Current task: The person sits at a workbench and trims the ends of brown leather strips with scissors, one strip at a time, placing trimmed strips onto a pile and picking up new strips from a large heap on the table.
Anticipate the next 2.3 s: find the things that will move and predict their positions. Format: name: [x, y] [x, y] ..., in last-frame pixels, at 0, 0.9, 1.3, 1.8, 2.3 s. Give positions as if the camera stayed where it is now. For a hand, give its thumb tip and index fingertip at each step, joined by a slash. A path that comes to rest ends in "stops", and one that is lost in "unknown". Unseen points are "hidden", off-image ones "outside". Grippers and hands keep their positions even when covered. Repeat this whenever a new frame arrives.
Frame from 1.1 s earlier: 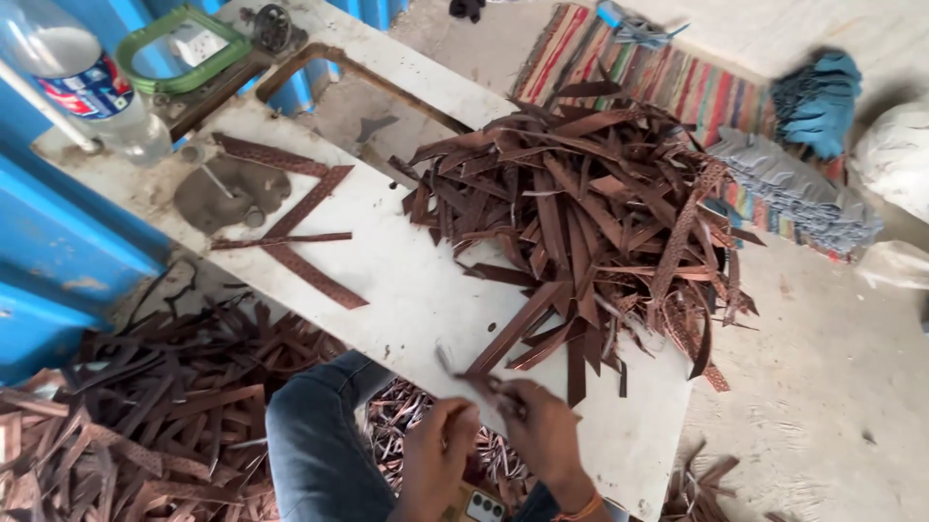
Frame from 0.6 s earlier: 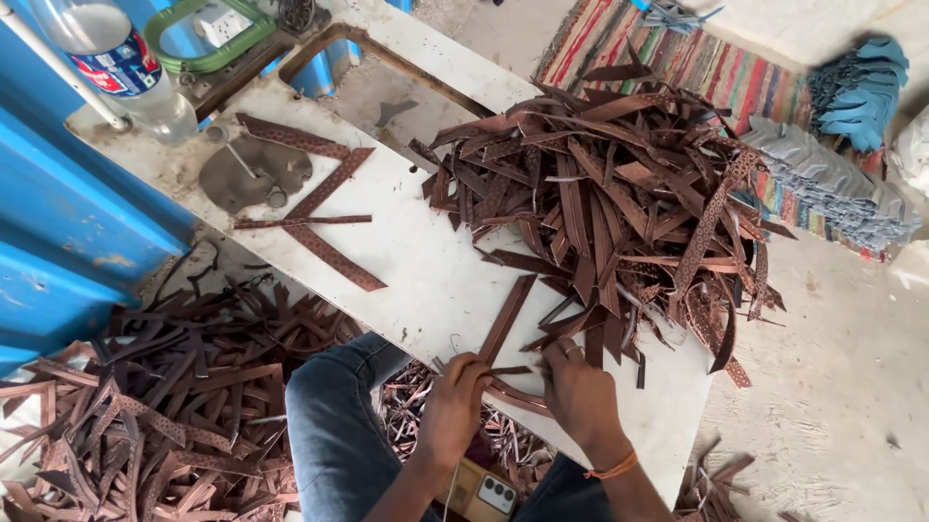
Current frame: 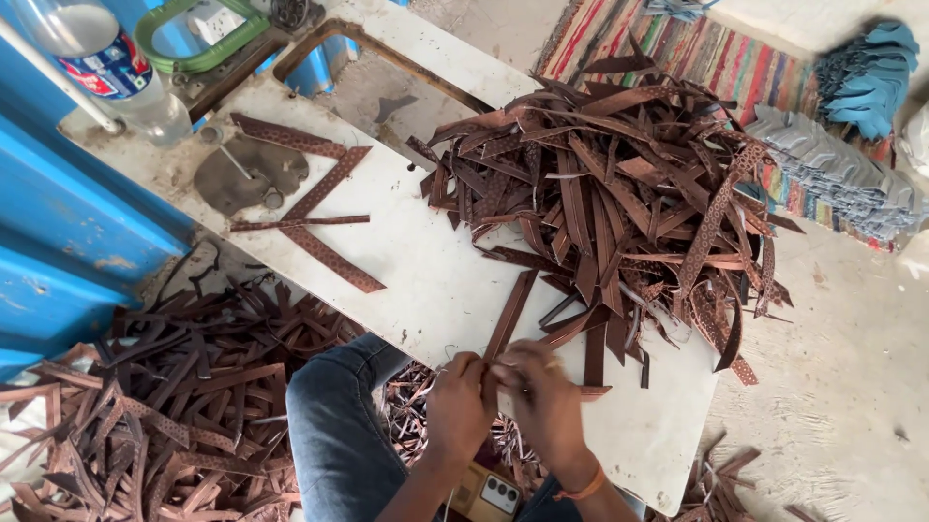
left hand: [488, 380]/[484, 366] [485, 373]/[485, 369] [485, 373]/[485, 371] [474, 367]/[475, 367] [480, 376]/[484, 384]
right hand: [503, 374]/[501, 363] [510, 387]/[525, 387] stops

